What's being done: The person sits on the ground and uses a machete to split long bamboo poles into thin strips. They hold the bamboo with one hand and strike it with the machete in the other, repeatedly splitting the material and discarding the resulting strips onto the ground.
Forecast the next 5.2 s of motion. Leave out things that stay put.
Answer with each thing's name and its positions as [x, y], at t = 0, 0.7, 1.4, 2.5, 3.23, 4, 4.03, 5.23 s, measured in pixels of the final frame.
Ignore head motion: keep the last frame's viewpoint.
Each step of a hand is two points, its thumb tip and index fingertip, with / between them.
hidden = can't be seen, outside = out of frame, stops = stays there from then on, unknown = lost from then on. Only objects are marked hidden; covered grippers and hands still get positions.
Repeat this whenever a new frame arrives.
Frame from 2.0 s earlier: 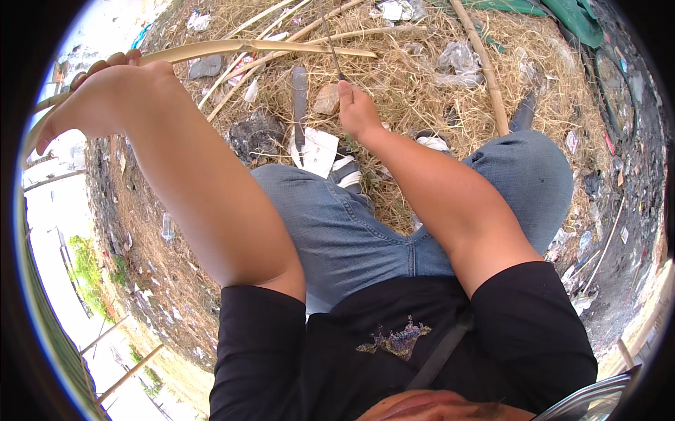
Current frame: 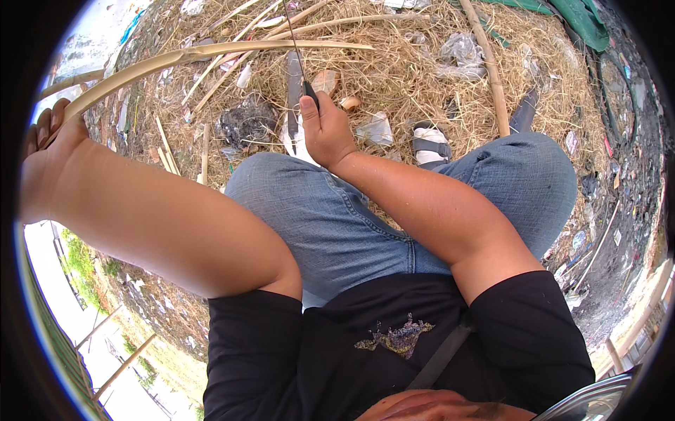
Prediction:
black-handled machete: [294, 44] [330, 52] [319, 69] [294, 45] [318, 63] [282, 55] [280, 54] [276, 46]
long split bamboo strip: [227, 47] [237, 66] [239, 62] [241, 55] [240, 55] [240, 59] [239, 57] [245, 47]
right hand: [302, 99]/[306, 109] [342, 92]/[349, 106] [322, 90]/[327, 104] [311, 92]/[316, 104] [321, 80]/[323, 98] [306, 83]/[314, 97] [303, 85]/[311, 99] [316, 91]/[319, 103]

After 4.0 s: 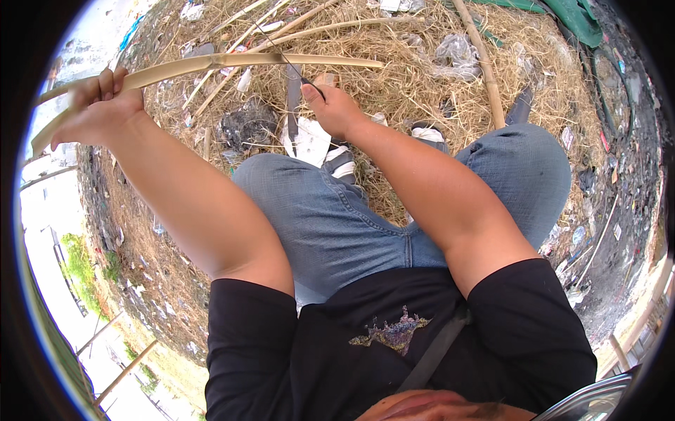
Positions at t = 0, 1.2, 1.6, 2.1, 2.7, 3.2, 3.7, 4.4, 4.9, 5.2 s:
black-handled machete: [282, 56] [277, 49] [302, 44] [300, 44] [378, 82] [383, 79] outside outside outside outside
long split bamboo strip: [243, 59] [248, 49] [251, 47] [248, 50] [249, 51] [246, 51] [202, 41] outside outside outside
right hand: [303, 86]/[311, 100] [316, 92]/[319, 104] [319, 82]/[324, 98] [331, 89]/[336, 102] [374, 101]/[368, 121] [382, 94]/[375, 116] outside/[404, 3] outside outside/[405, 7] outside

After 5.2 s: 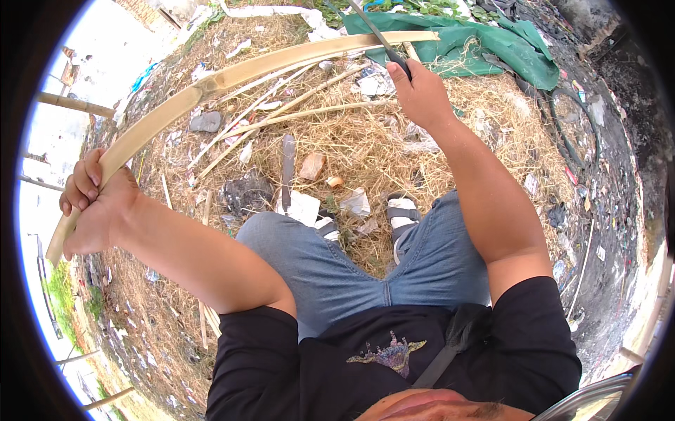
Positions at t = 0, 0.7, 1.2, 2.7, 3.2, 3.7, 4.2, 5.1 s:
black-handled machete: [377, 32] [281, 52] [270, 80] [295, 66] [286, 78] [326, 43] [366, 32] [313, 29]
long split bamboo strip: [255, 67] [253, 54] [260, 64] [281, 94] [279, 89] [266, 69] [231, 69] [265, 53]
left hand: [66, 251]/[72, 208] [84, 251]/[86, 195] [81, 245]/[89, 179] [65, 206]/[101, 139] [64, 229]/[88, 164] [56, 272]/[67, 230] [58, 289]/[65, 258] [77, 259]/[77, 203]
right hand: [385, 66]/[397, 80] [346, 100]/[363, 99] [341, 111]/[359, 110] [349, 98]/[356, 127] [340, 109]/[354, 130] [355, 91]/[359, 103] [382, 68]/[381, 77] [359, 82]/[363, 85]

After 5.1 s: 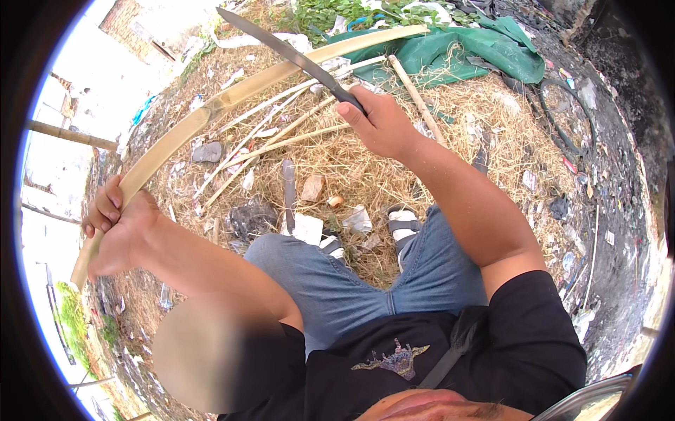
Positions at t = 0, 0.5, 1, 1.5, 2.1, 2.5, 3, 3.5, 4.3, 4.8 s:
black-handled machete: [295, 57] [427, 17] [509, 38] [503, 37] [307, 87] [320, 62] [310, 87] [311, 92] [357, 46] [347, 39]
long split bamboo strip: [255, 83] [297, 73] [353, 51] [371, 68] [303, 83] [300, 80] [310, 89] [305, 88] [298, 91] [288, 85]
left hand: [93, 277]/[93, 226] [111, 231]/[119, 184] [157, 140]/[176, 120] [308, 106]/[286, 86] [256, 134]/[247, 140] [254, 134]/[246, 140] [263, 133]/[255, 136] [261, 133]/[253, 139] [258, 138]/[251, 142] [250, 134]/[243, 140]
right hand: [342, 102]/[349, 105] [409, 48]/[407, 61] [448, 44]/[459, 51] [444, 46]/[457, 56] [362, 112]/[375, 104] [373, 93]/[394, 92] [374, 98]/[394, 97] [370, 104]/[384, 99] [385, 93]/[401, 94] [386, 82]/[399, 87]

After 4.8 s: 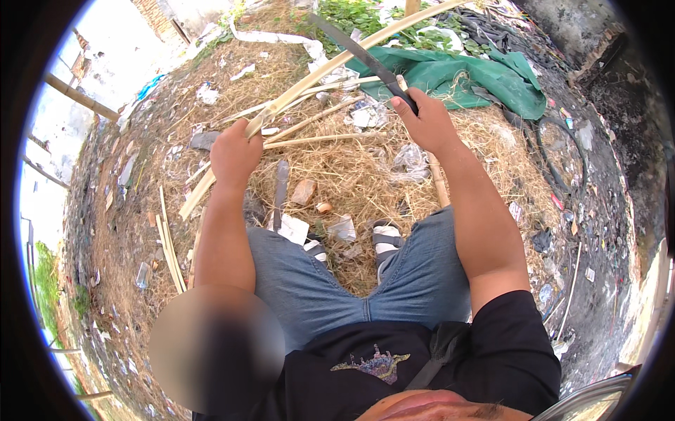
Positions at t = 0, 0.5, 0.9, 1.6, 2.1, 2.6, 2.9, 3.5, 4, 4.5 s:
black-handled machete: [362, 55] [322, 86] [332, 71] [327, 97] [302, 114] [325, 90] [368, 62] [323, 90] [332, 82] [318, 97]
long split bamboo strip: [298, 88] [309, 96] [306, 94] [316, 93] [306, 99] [311, 96] [312, 105] [314, 100] [308, 106] [310, 104]
left hand: [255, 129]/[247, 134] [263, 133]/[255, 135] [261, 133]/[253, 137] [274, 130]/[265, 133] [270, 133]/[262, 136] [273, 131]/[264, 135] [272, 135]/[266, 138] [286, 133]/[278, 142] [281, 136]/[271, 144] [275, 134]/[266, 136]
right hand: [391, 100]/[402, 107] [368, 113]/[382, 117] [374, 108]/[385, 115] [366, 124]/[383, 127] [353, 128]/[370, 127] [361, 121]/[378, 123] [381, 102]/[392, 109] [363, 121]/[378, 122] stops

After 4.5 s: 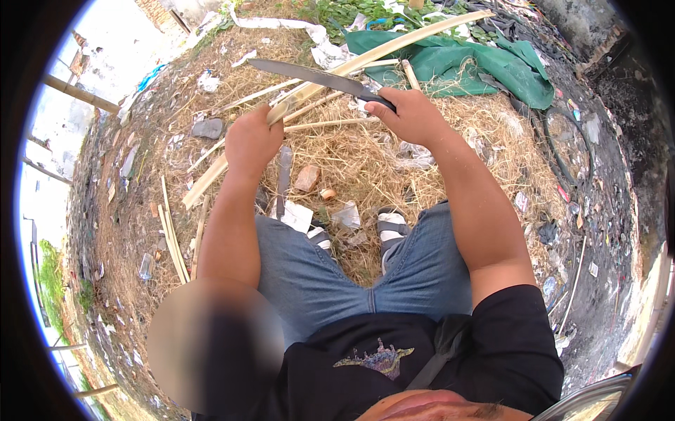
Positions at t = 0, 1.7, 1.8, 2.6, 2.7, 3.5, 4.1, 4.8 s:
black-handled machete: [323, 79] [333, 78] [337, 76] [302, 99] [330, 74] [322, 72] [312, 85] [316, 80]
long split bamboo strip: [314, 86] [304, 73] [307, 75] [293, 83] [301, 76] [310, 84] stops
left hand: [278, 118]/[269, 121] [263, 115]/[258, 117] [266, 114]/[262, 116] [261, 118]/[254, 121] [268, 110]/[258, 116] [281, 115]/[272, 120] stops
right hand: [373, 101]/[389, 106] [377, 104]/[394, 111] [381, 103]/[397, 110] [357, 118]/[375, 117] [375, 106]/[389, 108] [362, 105]/[379, 108] [366, 103]/[382, 107] [360, 110]/[382, 110]

